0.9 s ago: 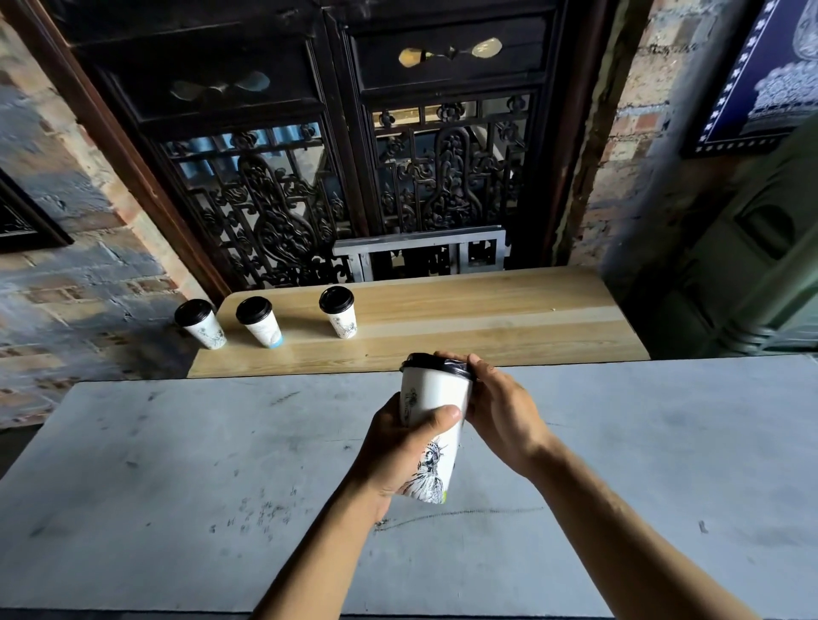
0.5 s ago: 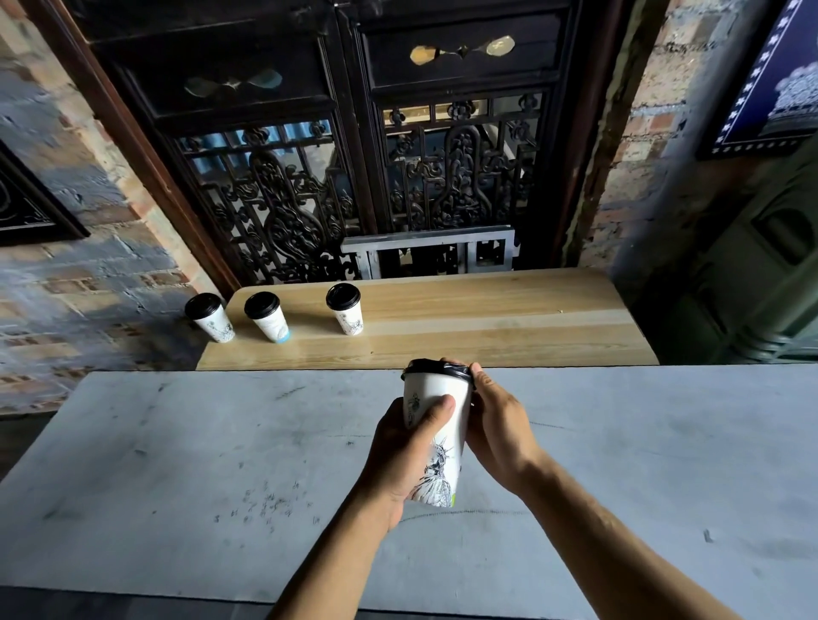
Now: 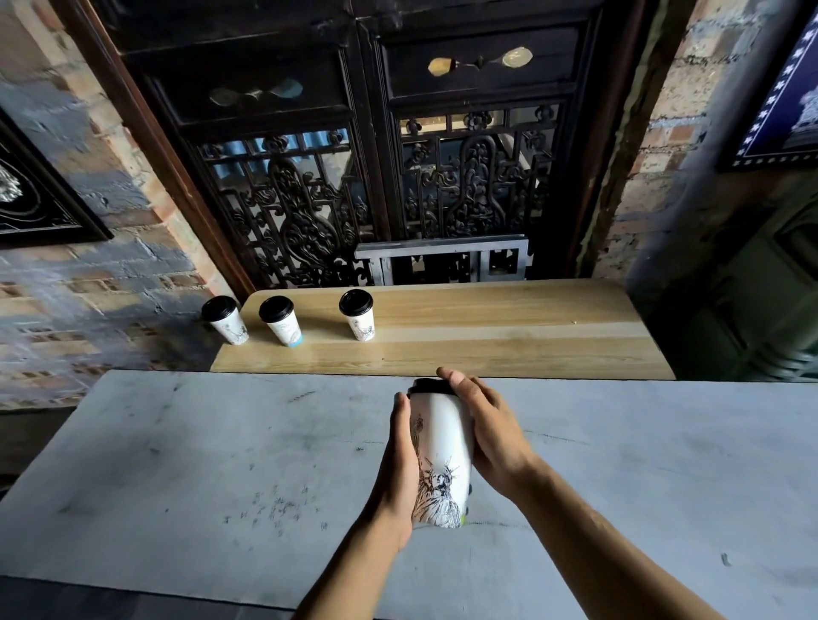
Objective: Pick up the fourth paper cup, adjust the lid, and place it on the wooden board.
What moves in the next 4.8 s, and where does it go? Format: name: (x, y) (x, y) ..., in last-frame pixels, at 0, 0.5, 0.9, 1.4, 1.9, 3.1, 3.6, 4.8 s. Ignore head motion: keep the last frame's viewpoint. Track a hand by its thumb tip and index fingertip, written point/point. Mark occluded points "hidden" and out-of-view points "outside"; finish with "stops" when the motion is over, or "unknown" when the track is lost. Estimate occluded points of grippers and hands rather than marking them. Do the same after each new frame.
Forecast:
white printed paper cup with black lid: (440, 453) (438, 459) (439, 455) (450, 454) (452, 442) (439, 423) (439, 419) (447, 417)
left hand: (407, 390)/(456, 423) (418, 393)/(465, 430) (405, 408)/(446, 424) (409, 430)/(426, 413) (436, 430)/(435, 411) (409, 428)/(416, 405) (408, 428)/(421, 403) (416, 436)/(424, 424)
right hand: (444, 379)/(433, 382) (446, 379)/(436, 376) (465, 429)/(433, 414) (472, 421)/(451, 411) (485, 430)/(473, 395) (456, 430)/(444, 407) (469, 432)/(461, 400) (468, 445)/(453, 403)

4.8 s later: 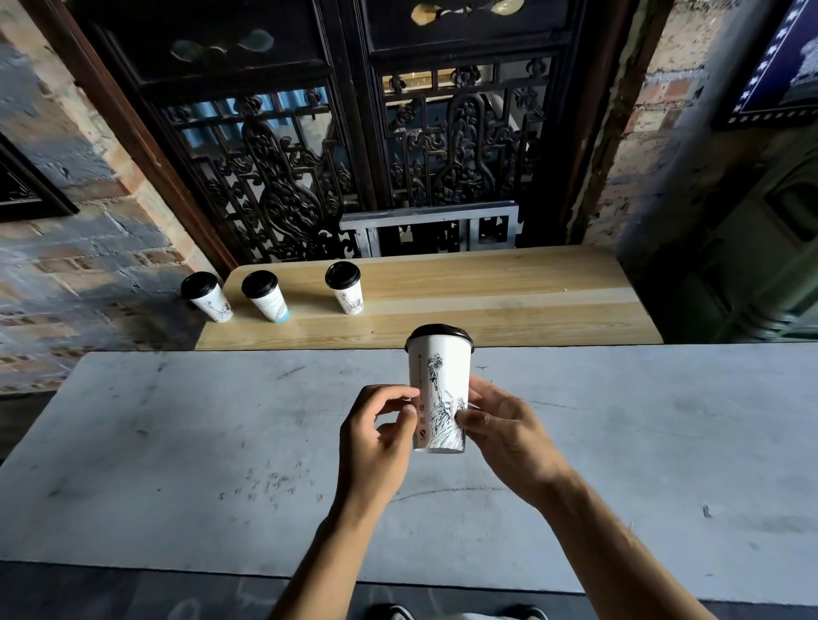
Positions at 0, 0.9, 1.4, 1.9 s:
white printed paper cup with black lid: (440, 389) (438, 391) (419, 311) (427, 287)
left hand: (408, 409)/(416, 396) (424, 417)/(417, 385) (416, 339)/(411, 317) (422, 309)/(415, 289)
right hand: (461, 415)/(445, 374) (454, 424)/(452, 380) (422, 331)/(425, 310) (425, 306)/(429, 288)

